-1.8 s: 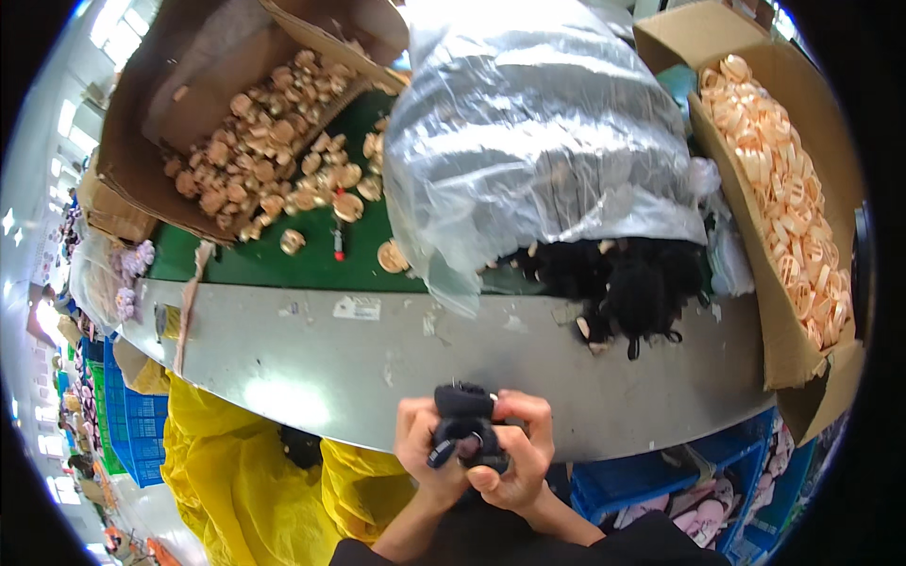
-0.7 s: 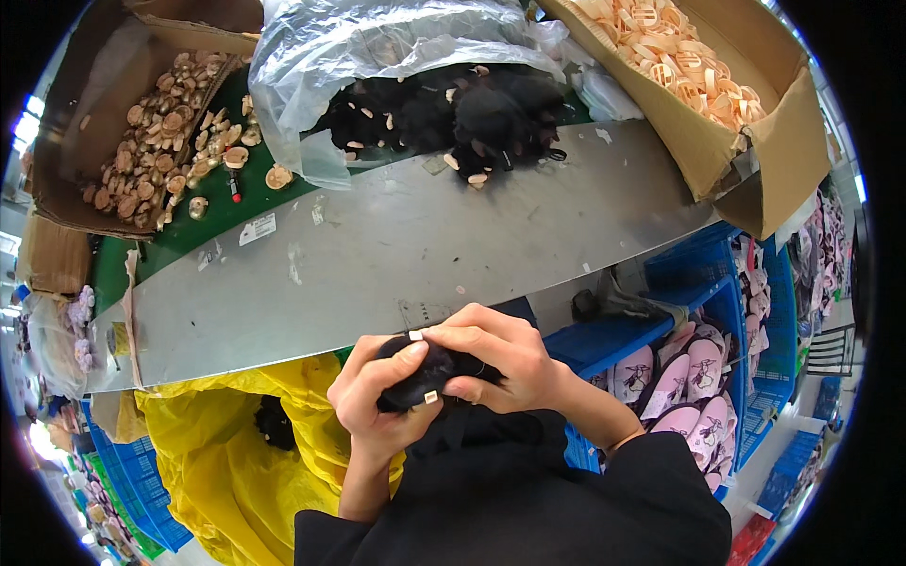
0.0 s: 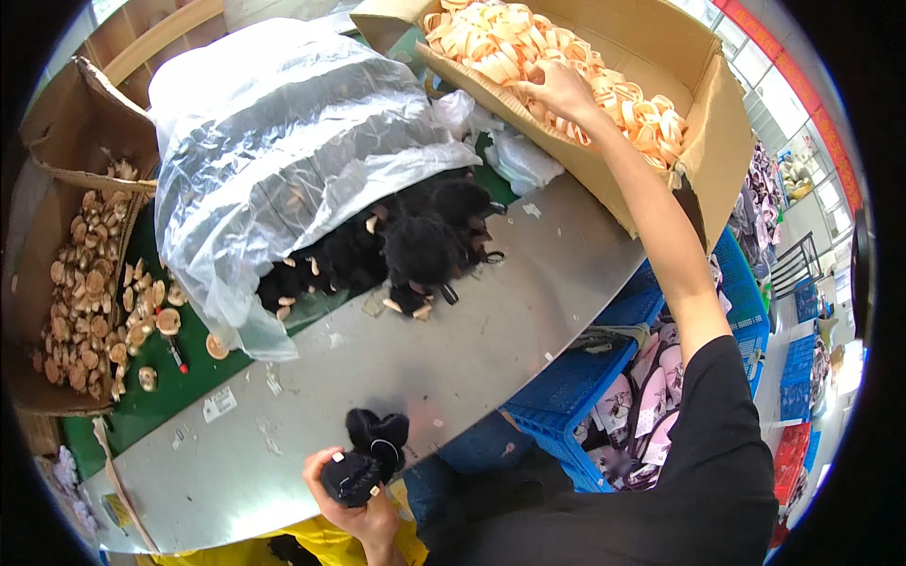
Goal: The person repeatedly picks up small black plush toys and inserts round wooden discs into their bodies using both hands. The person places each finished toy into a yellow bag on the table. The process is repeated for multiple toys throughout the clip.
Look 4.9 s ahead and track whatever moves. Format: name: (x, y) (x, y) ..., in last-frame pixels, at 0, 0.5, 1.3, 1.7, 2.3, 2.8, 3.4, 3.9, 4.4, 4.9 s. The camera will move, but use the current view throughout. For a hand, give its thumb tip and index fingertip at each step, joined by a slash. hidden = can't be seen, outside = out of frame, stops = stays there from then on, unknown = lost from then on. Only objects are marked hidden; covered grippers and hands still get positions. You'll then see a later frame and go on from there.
black plush toy: (362, 460) (338, 468) (355, 452) (349, 451) (418, 447) (409, 485) (398, 511) (407, 518) (389, 492) (375, 464)
cream slotted disc: hidden hidden (565, 328) (565, 328) (465, 418) (421, 511) (396, 509) (398, 525) (381, 528) (373, 515)
left hand: (373, 473)/(332, 455) (344, 486)/(313, 476) (365, 478)/(340, 460) (368, 471)/(347, 456) (424, 466)/(411, 454) (431, 483)/(412, 472) (426, 505)/(410, 490) (424, 508)/(401, 493) (396, 490)/(349, 494) (364, 511)/(361, 500)
right hand: (521, 85)/(536, 79) (502, 74)/(519, 69) (494, 234)/(502, 209) (553, 257)/(547, 235) (464, 400)/(440, 371) (418, 495)/(383, 474) (423, 522)/(372, 520) (431, 538)/(385, 518) (372, 486)/(388, 487) (369, 503)/(394, 482)

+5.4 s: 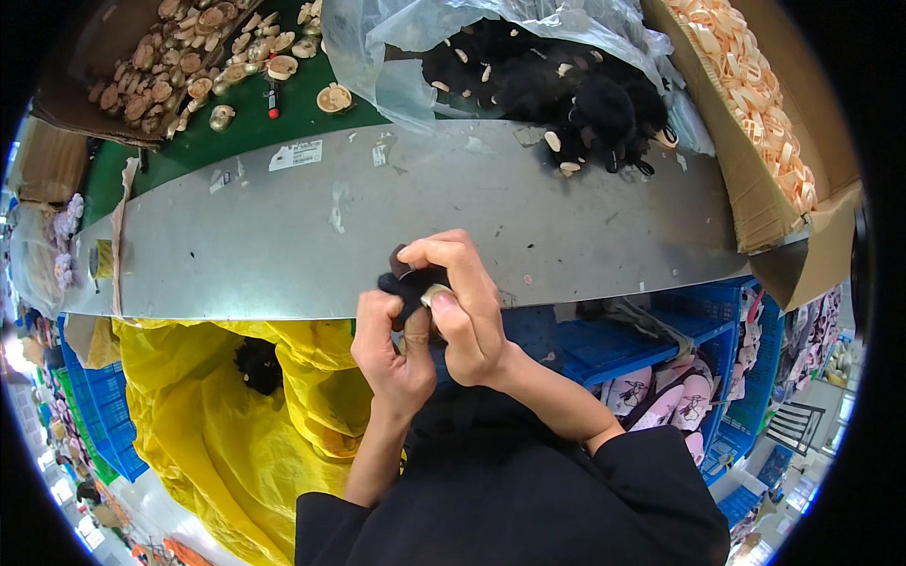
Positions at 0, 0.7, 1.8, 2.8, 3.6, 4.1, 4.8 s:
black plush toy: (412, 287) (303, 383) (262, 364) stops
black plush toy: hidden hidden (458, 100) (424, 292) (427, 322) (398, 305) (410, 310)
gold domed disc: hidden hidden hidden (517, 309) (514, 314) (513, 317) (513, 338)
left hand: (425, 306)/(411, 317) (262, 402)/(247, 403) (356, 289)/(371, 303) (438, 297)/(427, 266) (380, 324)/(399, 274) (396, 296)/(385, 262) (418, 304)/(409, 264)
right hand: (443, 299)/(420, 262) (299, 145)/(299, 140) (447, 91)/(461, 81) (464, 312)/(479, 288) (458, 275)/(464, 283) (511, 306)/(495, 252) (483, 341)/(474, 303)

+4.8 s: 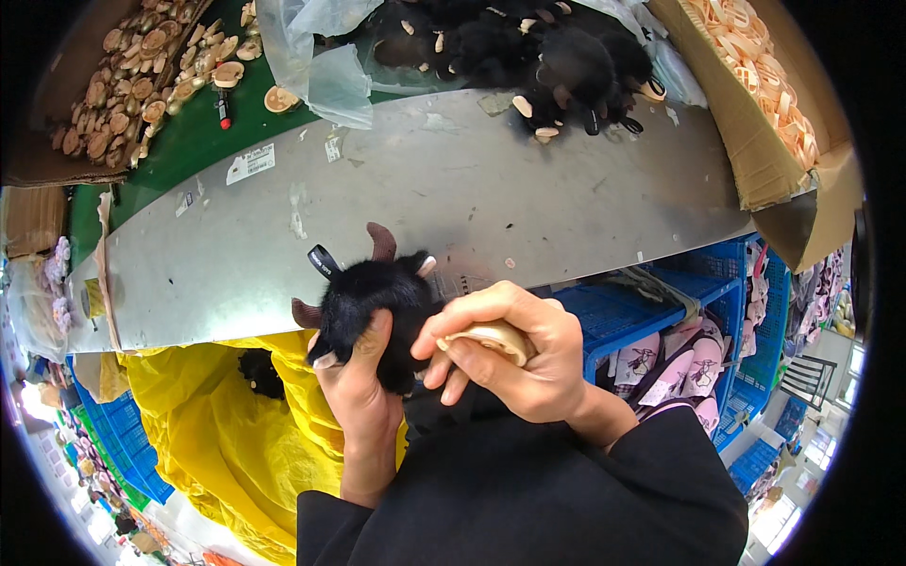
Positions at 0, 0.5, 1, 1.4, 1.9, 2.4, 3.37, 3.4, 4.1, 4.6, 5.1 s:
black plush toy: (377, 318) (384, 336) (398, 337) (410, 352) (410, 354) (399, 327) (401, 334) (402, 334) (400, 327) (418, 355) (423, 337)
gold domed disc: (488, 344) (475, 324) (482, 303) (482, 307) (474, 314) (475, 293) (470, 324) (469, 322) (441, 329) (456, 301) (463, 305)
left hand: (382, 312)/(371, 267) (378, 330)/(382, 295) (403, 336)/(398, 290) (402, 364)/(386, 298) (406, 377)/(394, 307) (440, 337)/(411, 280) (411, 340)/(399, 308) (410, 340)/(398, 308) (405, 335)/(411, 320) (395, 368)/(398, 297) (441, 348)/(425, 308)
right hand: (455, 349)/(440, 309) (443, 332)/(432, 301) (437, 316)/(434, 292) (420, 318)/(431, 305) (421, 312)/(429, 299) (447, 294)/(457, 258) (448, 334)/(433, 297) (442, 333)/(434, 295) (409, 361)/(410, 294) (427, 331)/(424, 290) (465, 301)/(442, 278)

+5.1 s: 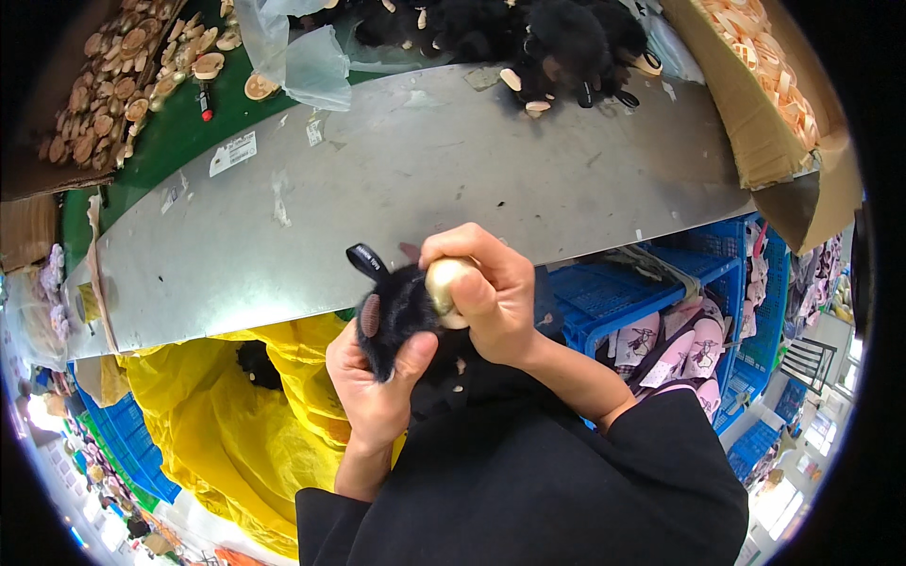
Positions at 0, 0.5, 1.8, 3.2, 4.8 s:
black plush toy: (411, 325) (410, 316) (463, 335) (480, 367) (403, 298)
left hand: (430, 336)/(412, 294) (423, 311)/(405, 294) (479, 353)/(452, 320) (488, 358)/(439, 363) (404, 299)/(384, 263)
right hand: (452, 286)/(429, 262) (427, 333)/(446, 246) (505, 279)/(477, 309) (483, 441)/(518, 357) (655, 61)/(655, 66)

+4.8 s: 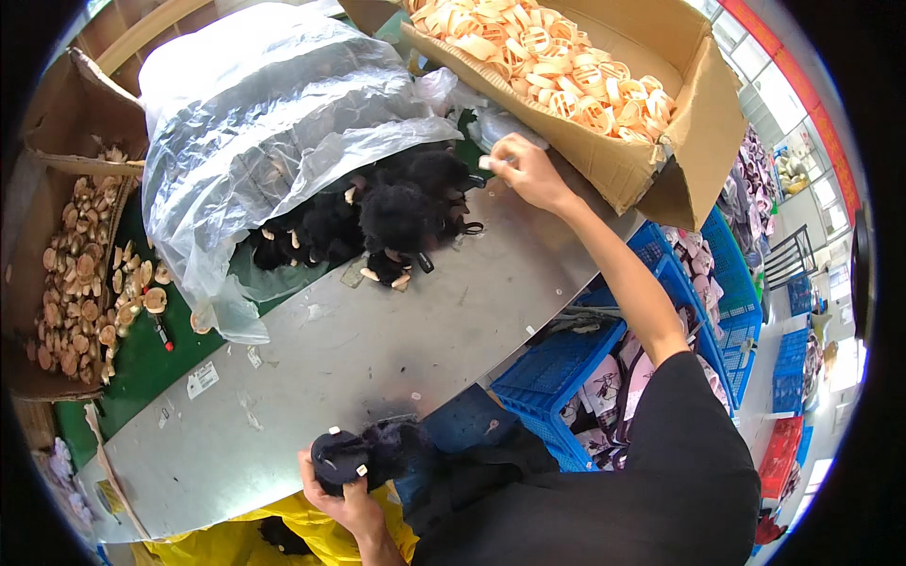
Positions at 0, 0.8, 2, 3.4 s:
black plush toy: (361, 457) (395, 477) (353, 442) outside
cream slotted disc: (491, 164) hidden (392, 440) hidden
left hand: (356, 460)/(334, 440) (419, 452)/(397, 439) (361, 456)/(352, 464) outside
right hand: (487, 166)/(492, 168) (382, 456)/(368, 435) (343, 450)/(380, 437) (352, 376)/(350, 376)

